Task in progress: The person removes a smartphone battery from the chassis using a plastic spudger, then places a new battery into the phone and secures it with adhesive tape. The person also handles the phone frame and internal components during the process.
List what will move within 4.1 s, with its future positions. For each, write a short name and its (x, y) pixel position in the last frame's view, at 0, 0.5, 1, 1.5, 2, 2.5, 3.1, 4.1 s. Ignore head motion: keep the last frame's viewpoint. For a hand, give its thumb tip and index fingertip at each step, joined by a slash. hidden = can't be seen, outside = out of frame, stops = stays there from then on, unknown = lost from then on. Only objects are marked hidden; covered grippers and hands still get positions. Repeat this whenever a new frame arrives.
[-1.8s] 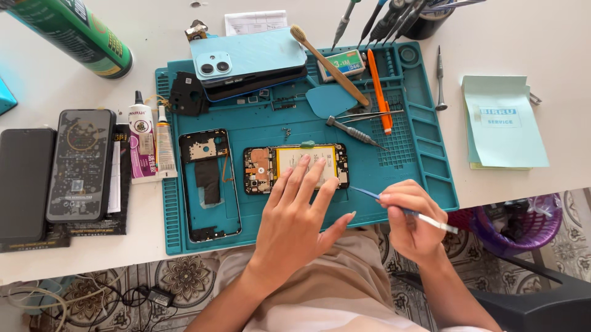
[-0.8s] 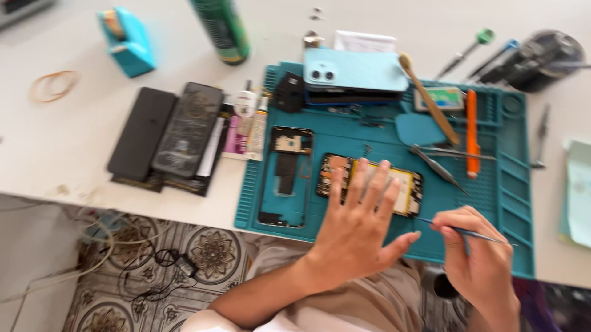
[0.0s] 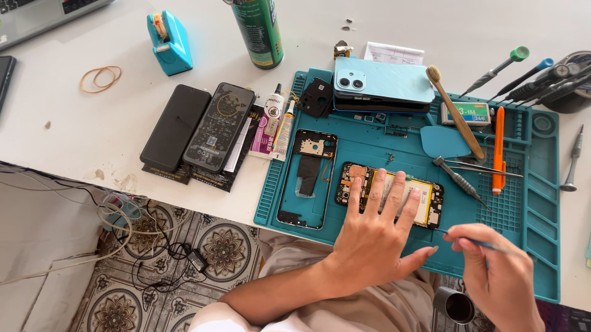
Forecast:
blue spudger with metal tips: (479, 243) (478, 267) (448, 281) (448, 279) (471, 283) (495, 266) (498, 261) (491, 257)
left hand: (429, 252)/(412, 190) (426, 245)/(436, 206) (425, 246)/(438, 207) (423, 247)/(433, 204) (428, 245)/(434, 199) stops
right hand: (460, 234)/(457, 230) (455, 249)/(456, 241) (431, 262)/(436, 249) (435, 258)/(435, 247) (455, 250)/(452, 242) (473, 240)/(485, 230) (472, 236)/(484, 227) (459, 242)/(464, 240)

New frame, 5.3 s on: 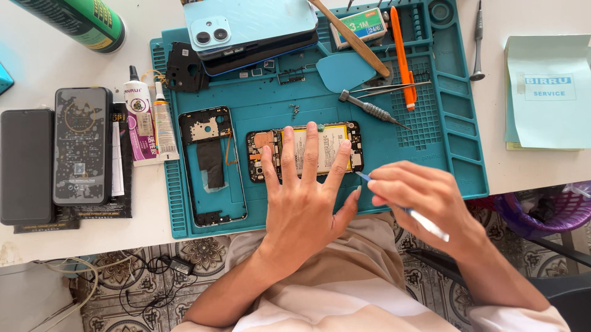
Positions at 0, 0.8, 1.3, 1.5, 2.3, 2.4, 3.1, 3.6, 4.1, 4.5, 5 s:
opened smartphone with exposed battery: (305, 152) (305, 152) (305, 152) (305, 152) (305, 152) (305, 152) (305, 152) (305, 152) (307, 164) (292, 171) (279, 174)
blue spudger with metal tips: (400, 205) (381, 209) (453, 186) (390, 158) (353, 140) (352, 142) (432, 126) (425, 117) (445, 140) (433, 168) (427, 200)
left hand: (354, 191)/(345, 143) (350, 191)/(346, 141) (351, 189)/(330, 135) (349, 191)/(319, 136) (335, 198)/(299, 142) (335, 197)/(299, 141) (347, 188)/(337, 143) (345, 182)/(314, 126) (352, 180)/(313, 133) (326, 183)/(291, 138) (315, 176)/(271, 138)
right hand: (377, 196)/(374, 185) (362, 212)/(367, 200) (424, 168)/(414, 172) (370, 163)/(377, 161) (336, 153)/(368, 155) (335, 153)/(370, 155) (411, 133)/(410, 131) (410, 117)/(405, 115) (437, 134)/(430, 135) (456, 176)/(431, 161) (437, 212)/(416, 184)

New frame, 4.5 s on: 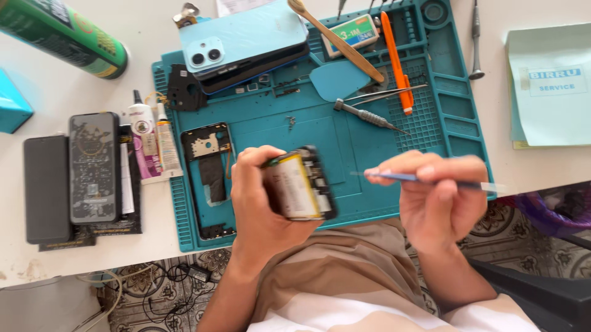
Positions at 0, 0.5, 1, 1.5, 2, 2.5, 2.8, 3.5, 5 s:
opened smartphone with exposed battery: (289, 184) (276, 187) (304, 178) (304, 173) (302, 173) (301, 174) (299, 174) (294, 179) (296, 180)
blue spudger with metal tips: (427, 180) (419, 215) (446, 200) (421, 187) (399, 188) (340, 193) (311, 170) (352, 173) (387, 126)
left hand: (321, 197)/(280, 155) (308, 191)/(261, 156) (340, 195)/(294, 143) (350, 194)/(311, 137) (343, 194)/(307, 138) (341, 195)/(304, 139) (338, 197)/(303, 141) (337, 202)/(299, 141) (330, 205)/(291, 152)
right hand: (450, 188)/(425, 172) (428, 228)/(408, 198) (443, 210)/(433, 180) (389, 186)/(394, 170) (364, 193)/(373, 173) (326, 200)/(334, 182) (303, 187)/(314, 166) (329, 191)/(333, 174) (365, 134)/(367, 135)

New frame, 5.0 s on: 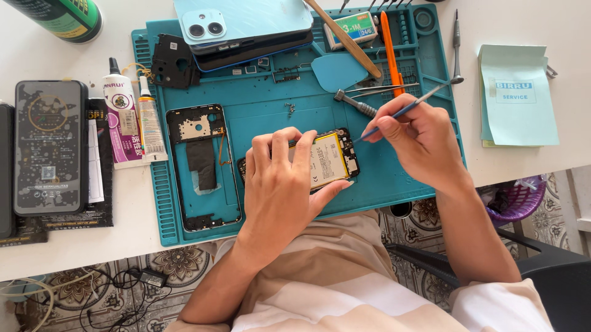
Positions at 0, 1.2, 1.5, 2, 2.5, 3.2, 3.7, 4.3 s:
opened smartphone with exposed battery: (301, 165) (309, 165) (308, 166) (308, 164) (308, 165) (312, 164) (316, 158) (303, 153)
blue spudger with metal tips: (400, 113) (430, 134) (424, 141) (410, 116) (403, 102) (387, 117) (427, 146) (445, 148)
left hand: (344, 187)/(308, 134) (351, 183)/(332, 141) (351, 182)/(331, 142) (351, 182)/(331, 140) (350, 183)/(329, 139) (351, 184)/(361, 152) (359, 177)/(361, 143) (347, 161)/(319, 119)
right hand: (380, 119)/(378, 121) (413, 145)/(401, 140) (409, 153)/(398, 145) (387, 125)/(386, 132) (385, 106)/(378, 120) (385, 99)/(379, 118) (409, 144)/(404, 144) (437, 140)/(428, 143)

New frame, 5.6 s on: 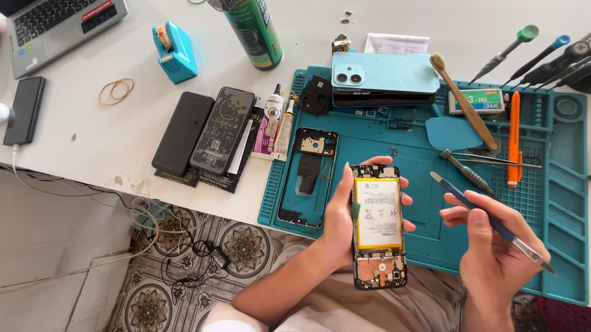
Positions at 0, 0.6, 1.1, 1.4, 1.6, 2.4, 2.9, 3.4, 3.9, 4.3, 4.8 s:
opened smartphone with exposed battery: (379, 226) (381, 224) (380, 224) (381, 225) (382, 225) (388, 230) stops
blue spudger with metal tips: (489, 220) (475, 229) (467, 222) (474, 222) (476, 222) (489, 231) (480, 239) (478, 232) (478, 233) (482, 210) (498, 220)
left hand: (345, 165)/(390, 160) (359, 166)/(409, 163) (359, 169)/(410, 164) (362, 168)/(412, 163) (364, 169)/(414, 164) (371, 176)/(422, 173) (372, 176)/(422, 173) (377, 173)/(421, 173) (397, 187)/(424, 178) (399, 185)/(423, 174) (397, 183)/(421, 180)
right hand: (478, 206)/(472, 196) (463, 213)/(458, 204) (455, 205)/(446, 207) (466, 206)/(455, 210) (469, 207)/(455, 212) (486, 220)/(469, 224) (476, 222)/(467, 226) (461, 207)/(459, 217) (452, 206)/(457, 213) (450, 189)/(456, 203) (458, 195)/(456, 195)

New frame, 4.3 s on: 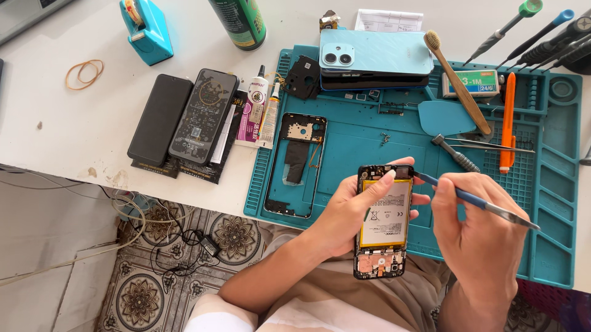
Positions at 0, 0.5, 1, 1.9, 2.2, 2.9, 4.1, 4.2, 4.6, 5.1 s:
blue spudger with metal tips: (473, 199) (489, 209) (476, 218) (479, 199) (470, 212) (478, 191) (436, 207) (432, 206) (467, 189) (489, 183)
left hand: (388, 174)/(414, 162) (387, 172)/(412, 168) (385, 173)/(407, 166) (378, 171)/(401, 165) (377, 171)/(401, 161) (373, 172)/(398, 163) (376, 170)/(398, 157) (377, 169)/(399, 158) (377, 167)/(401, 160) (372, 169)/(401, 164)
right hand: (441, 177)/(446, 192) (449, 184)/(447, 183) (441, 186)/(440, 182) (446, 180)/(434, 170) (435, 186)/(428, 175) (458, 176)/(431, 172) (408, 180)/(410, 170) (408, 179)/(411, 172) (428, 168)/(423, 168) (456, 171)/(433, 170)

